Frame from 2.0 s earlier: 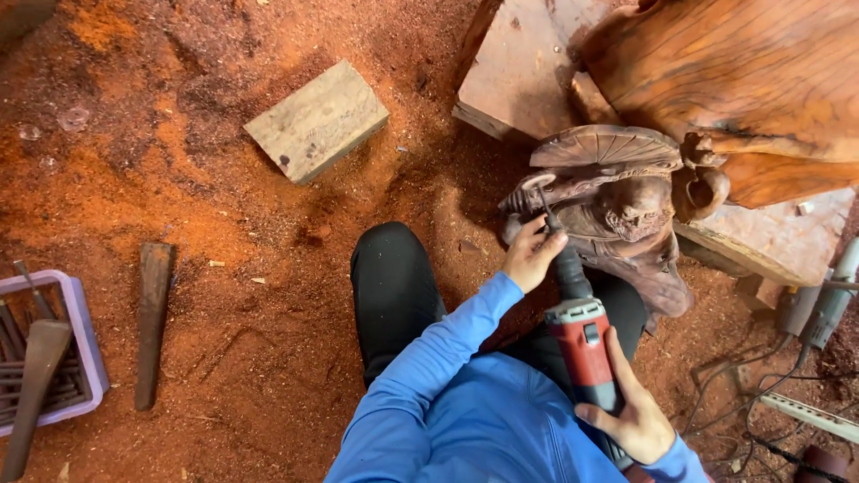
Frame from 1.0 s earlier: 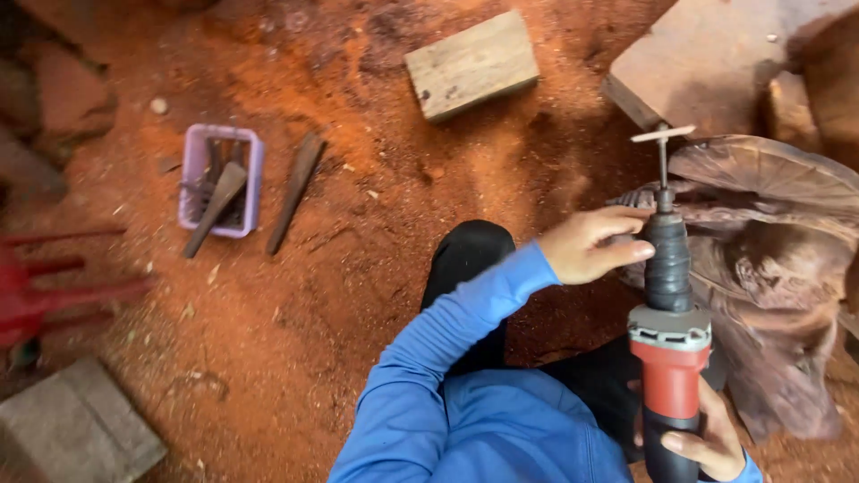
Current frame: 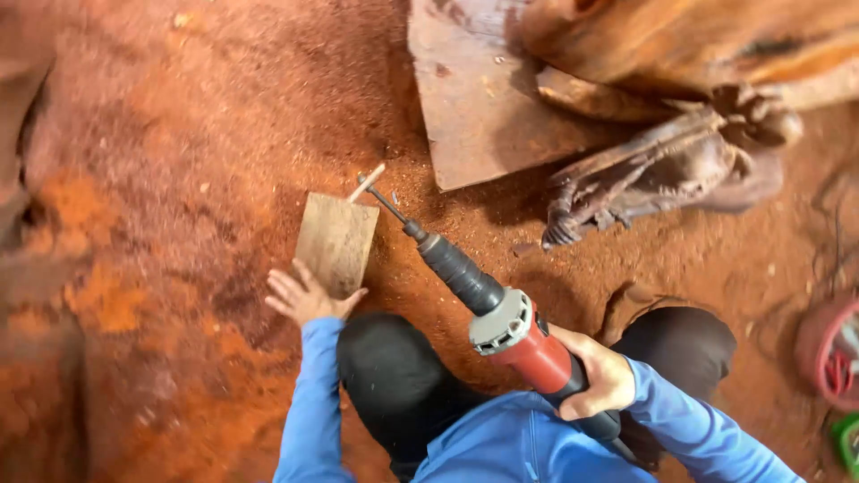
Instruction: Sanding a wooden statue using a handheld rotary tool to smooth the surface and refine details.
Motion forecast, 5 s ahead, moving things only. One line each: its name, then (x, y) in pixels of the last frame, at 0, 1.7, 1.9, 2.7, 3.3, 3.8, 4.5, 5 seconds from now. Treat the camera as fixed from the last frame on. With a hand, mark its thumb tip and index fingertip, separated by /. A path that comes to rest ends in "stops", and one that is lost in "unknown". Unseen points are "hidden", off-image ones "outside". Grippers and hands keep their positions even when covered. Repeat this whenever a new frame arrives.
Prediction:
red and black rotary grinder: (513, 333) hidden hidden (548, 439) (541, 355) (540, 356) (535, 350) (533, 348)
left hand: (367, 291)/(293, 260) (316, 376)/(283, 381) (297, 385)/(281, 385) (541, 336)/(549, 344) (548, 271)/(557, 268) (545, 276)/(557, 274) (547, 272)/(551, 284) (544, 273)/(550, 286)

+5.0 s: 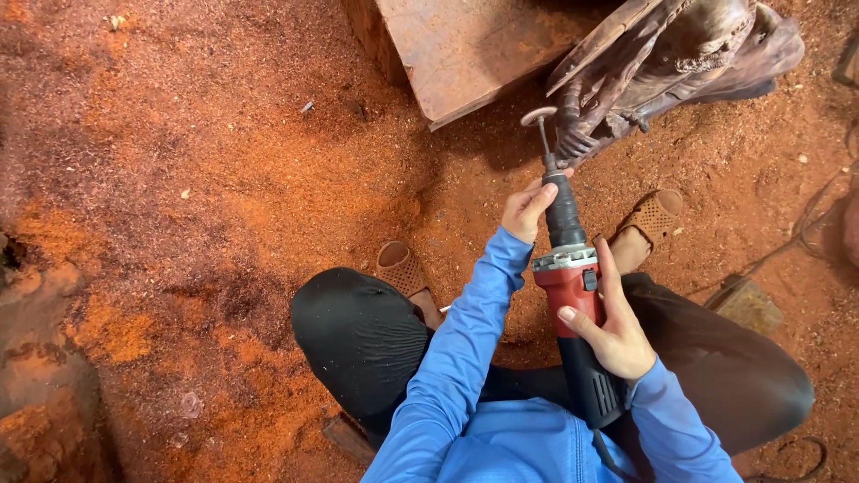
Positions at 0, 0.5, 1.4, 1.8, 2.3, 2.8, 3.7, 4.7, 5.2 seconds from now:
red and black rotary grinder: (568, 272) (594, 261) (600, 263) (597, 264) (586, 280) (602, 270) (645, 241) (576, 289) (579, 303)
left hand: (563, 188)/(573, 202) (568, 154)/(585, 128) (563, 170)/(579, 174) (563, 169)/(589, 152) (569, 187)/(583, 188) (580, 178)/(592, 180) (590, 158)/(591, 154) (565, 195)/(576, 185) (566, 211)/(578, 211)
right hand: (565, 310)/(605, 237) (594, 312)/(638, 220) (601, 317)/(632, 225) (599, 317)/(631, 227) (585, 326)/(624, 247) (606, 322)/(643, 239) (667, 309)/(682, 199) (572, 340)/(612, 262) (577, 354)/(615, 276)

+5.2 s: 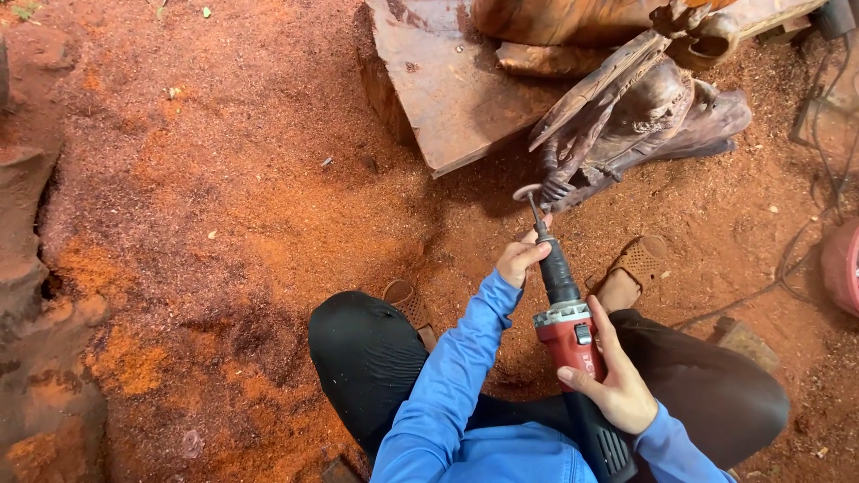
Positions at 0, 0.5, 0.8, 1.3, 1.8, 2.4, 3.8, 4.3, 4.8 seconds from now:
red and black rotary grinder: (565, 326) (571, 327) (570, 329) (578, 331) (571, 331) (563, 314) (654, 255) (661, 249) (663, 304)
left hand: (550, 245)/(562, 246) (560, 242)/(568, 246) (561, 244)/(560, 247) (574, 246)/(564, 253) (561, 248)/(551, 256) (558, 230)/(551, 234) (597, 185)/(590, 187) (608, 175)/(598, 172) (602, 224)/(606, 227)
right hand: (563, 369)/(593, 298) (568, 375)/(604, 301) (568, 378)/(605, 306) (578, 379)/(616, 309) (576, 381)/(614, 305) (569, 359)/(610, 285) (704, 368)/(709, 274) (703, 360)/(713, 267) (705, 422)/(713, 332)

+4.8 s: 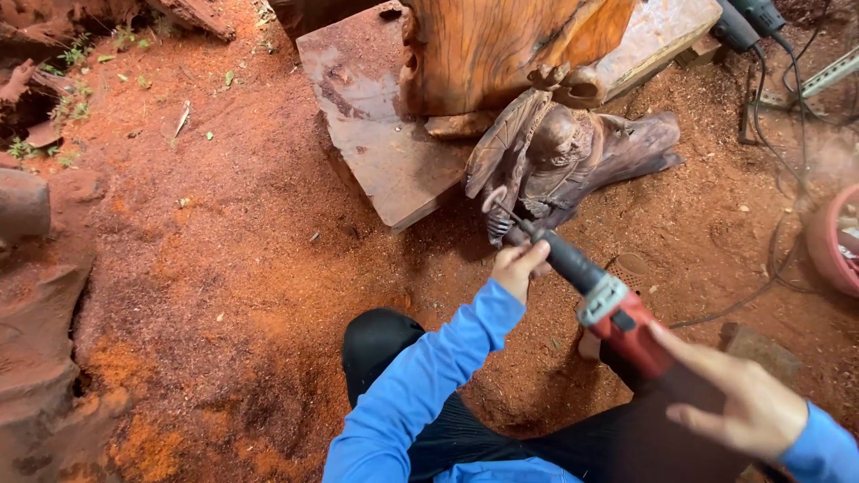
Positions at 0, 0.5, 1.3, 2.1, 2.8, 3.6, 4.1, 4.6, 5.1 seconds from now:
red and black rotary grinder: (611, 309) (634, 354) (705, 240) (650, 237) (651, 232) (654, 243) (649, 251) (654, 249) (657, 245)
left hand: (544, 246)/(552, 248) (544, 289)/(555, 271) (681, 147)/(674, 160) (624, 157)/(583, 152) (633, 151)/(589, 154) (628, 166)/(579, 171) (622, 176)/(576, 175) (642, 168)/(614, 178) (645, 165)/(617, 177)
right hand: (673, 417)/(657, 326) (713, 461)/(686, 381) (764, 349)/(778, 269) (717, 328)/(721, 274) (717, 323)/(719, 269) (726, 327)/(724, 273) (719, 338)/(716, 283) (705, 342)/(709, 290) (709, 336)/(714, 288)

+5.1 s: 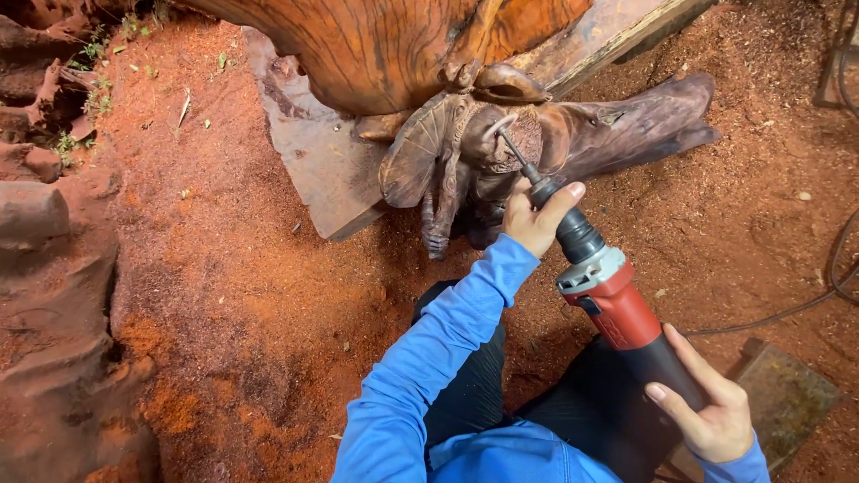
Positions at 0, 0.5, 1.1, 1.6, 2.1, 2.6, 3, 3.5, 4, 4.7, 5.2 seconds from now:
red and black rotary grinder: (599, 282) (599, 284) (576, 273) (582, 277) (584, 272) (593, 287) (602, 300) (565, 305) (535, 300) (538, 299) (468, 351)
left hand: (577, 190)/(556, 196) (572, 199)/(540, 191) (546, 188)/(525, 172) (550, 192)/(525, 175) (558, 186)/(535, 180) (553, 204)/(541, 207) (575, 236)/(579, 221) (515, 231)/(516, 243) (494, 226)/(508, 238) (484, 231)/(501, 248) (460, 273)/(455, 270)
right hand: (653, 391)/(674, 333) (661, 383)/(673, 325) (640, 373)/(652, 314) (648, 379)/(661, 318) (642, 375)/(658, 317) (662, 388)/(675, 326) (646, 388)/(677, 341) (639, 393)/(653, 345) (605, 408)/(616, 347) (619, 412)/(621, 338) (506, 481)/(527, 410)

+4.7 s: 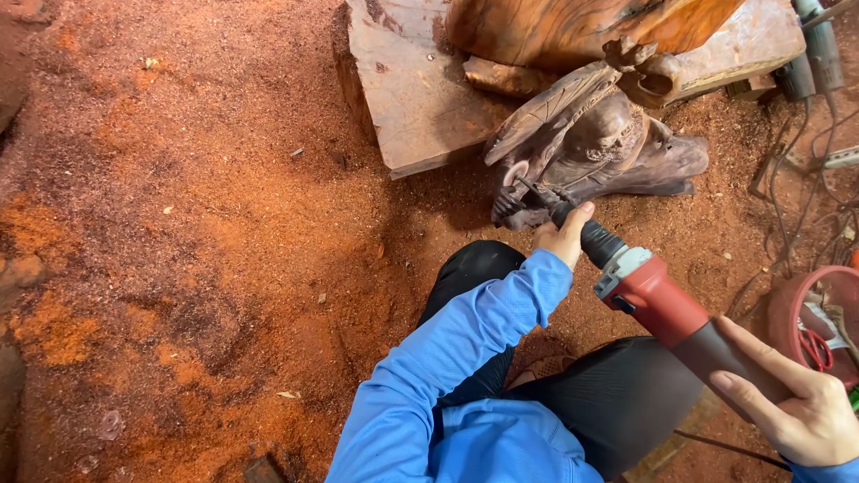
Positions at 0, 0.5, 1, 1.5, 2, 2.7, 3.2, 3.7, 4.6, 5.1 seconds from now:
red and black rotary grinder: (631, 279) (536, 317) (512, 325) (518, 333) (510, 322) (528, 329) (529, 331) (578, 319) (623, 232) (618, 227)
left hand: (586, 207)/(574, 230) (544, 242)/(521, 240) (533, 252)/(512, 254) (543, 263)/(521, 257) (527, 250)/(506, 228) (550, 258)/(528, 252) (521, 254)/(505, 242) (587, 239)/(577, 220) (643, 142)/(623, 137) (624, 136)/(617, 109)
right hand: (717, 381)/(724, 321) (573, 440)/(591, 378) (511, 445)/(538, 382) (513, 454)/(541, 392) (515, 439)/(538, 374) (524, 446)/(550, 384) (564, 442)/(574, 386) (590, 418)/(611, 364) (622, 340)/(657, 292) (621, 337)/(653, 284)

